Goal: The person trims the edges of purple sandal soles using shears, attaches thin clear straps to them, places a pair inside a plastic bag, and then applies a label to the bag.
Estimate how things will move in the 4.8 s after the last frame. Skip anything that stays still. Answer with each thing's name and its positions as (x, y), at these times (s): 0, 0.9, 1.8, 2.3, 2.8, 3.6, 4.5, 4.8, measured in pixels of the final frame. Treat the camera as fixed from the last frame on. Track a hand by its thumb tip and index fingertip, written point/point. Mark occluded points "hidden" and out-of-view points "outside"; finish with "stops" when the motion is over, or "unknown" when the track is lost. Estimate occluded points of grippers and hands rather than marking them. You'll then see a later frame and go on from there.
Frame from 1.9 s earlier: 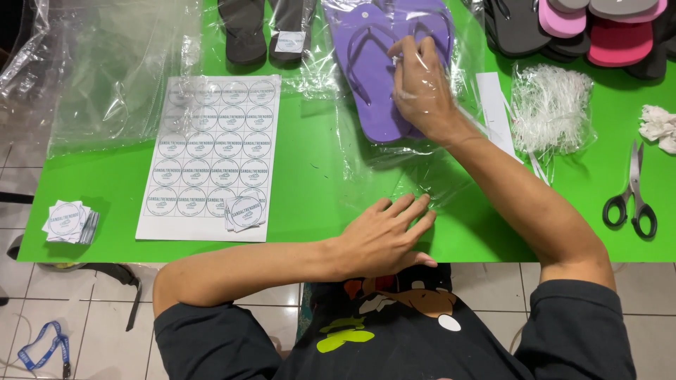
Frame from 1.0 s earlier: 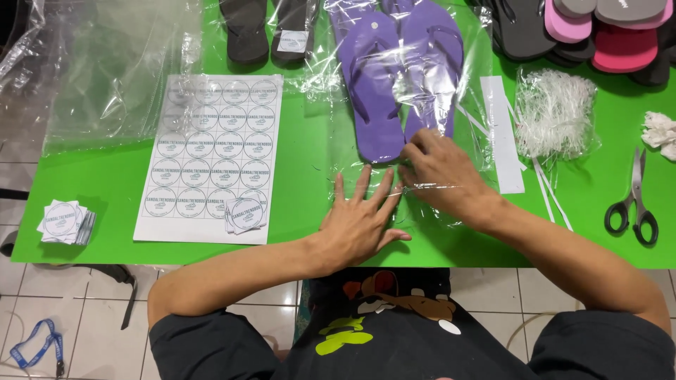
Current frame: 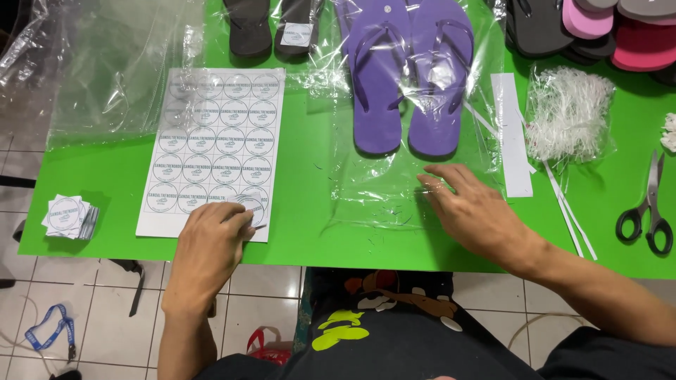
small white logo label: (249, 208) (250, 207) (439, 150) (438, 135) (438, 131) (432, 142) stops
left hand: (250, 231)/(251, 219) (248, 216)/(252, 217) (432, 179)/(443, 167) (440, 184)/(438, 142) (438, 182)/(440, 139) (336, 230)/(334, 211) (303, 217)/(329, 197) (317, 212)/(318, 209)
right hand: (432, 196)/(422, 181) (424, 203)/(422, 165) (464, 197)/(443, 165) (455, 213)/(439, 181) (458, 216)/(439, 190) (489, 238)/(489, 230) (516, 244)/(494, 213) (500, 230)/(497, 212)

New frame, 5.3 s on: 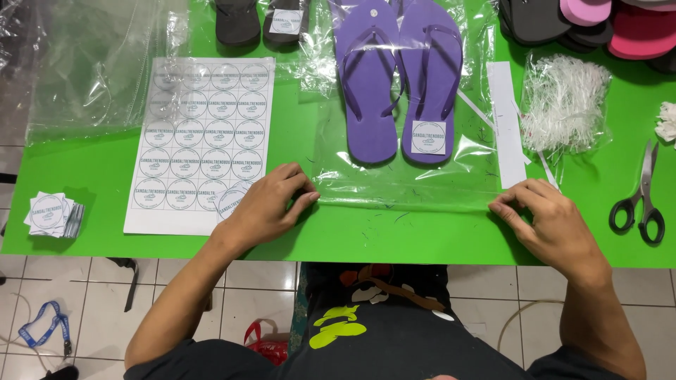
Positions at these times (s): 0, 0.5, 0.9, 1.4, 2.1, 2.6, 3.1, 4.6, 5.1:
pair of purple sandals: (400, 81) (400, 81) (400, 81) (400, 81) (400, 81) (400, 81) (400, 86) outside outside
clear plastic bag: (407, 104) (407, 104) (408, 103) (407, 106) (407, 105) (407, 103) (408, 103) outside outside
small white logo label: (429, 137) (429, 137) (429, 137) (429, 137) (429, 137) (429, 137) (429, 141) (268, 6) (268, 12)
left hand: (316, 196)/(309, 197) (321, 190)/(305, 194) (324, 190)/(320, 172) (324, 200)/(362, 173) (345, 208)/(366, 172) (313, 177)/(326, 152) (332, 106)/(336, 76) unknown
right hand: (495, 211)/(498, 206) (489, 199)/(503, 204) (487, 198)/(518, 172) (493, 206)/(467, 169) (511, 212)/(463, 176) (517, 202)/(498, 172) (488, 74)/(489, 56) outside (395, 34)/(393, 1)

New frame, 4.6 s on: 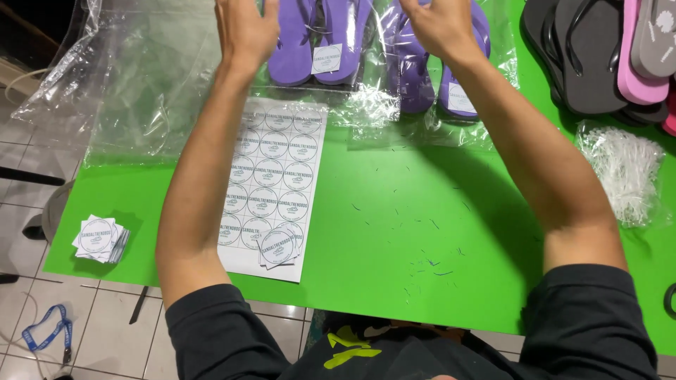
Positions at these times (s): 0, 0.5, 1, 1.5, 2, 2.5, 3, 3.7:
clear plastic bag: (319, 44) (343, 73) stops
right hand: outside (452, 97)/(450, 66) (456, 84)/(455, 57) (570, 90)/(573, 76) outside (402, 374)/(376, 322) (452, 265)/(469, 213) (436, 252)/(455, 204)

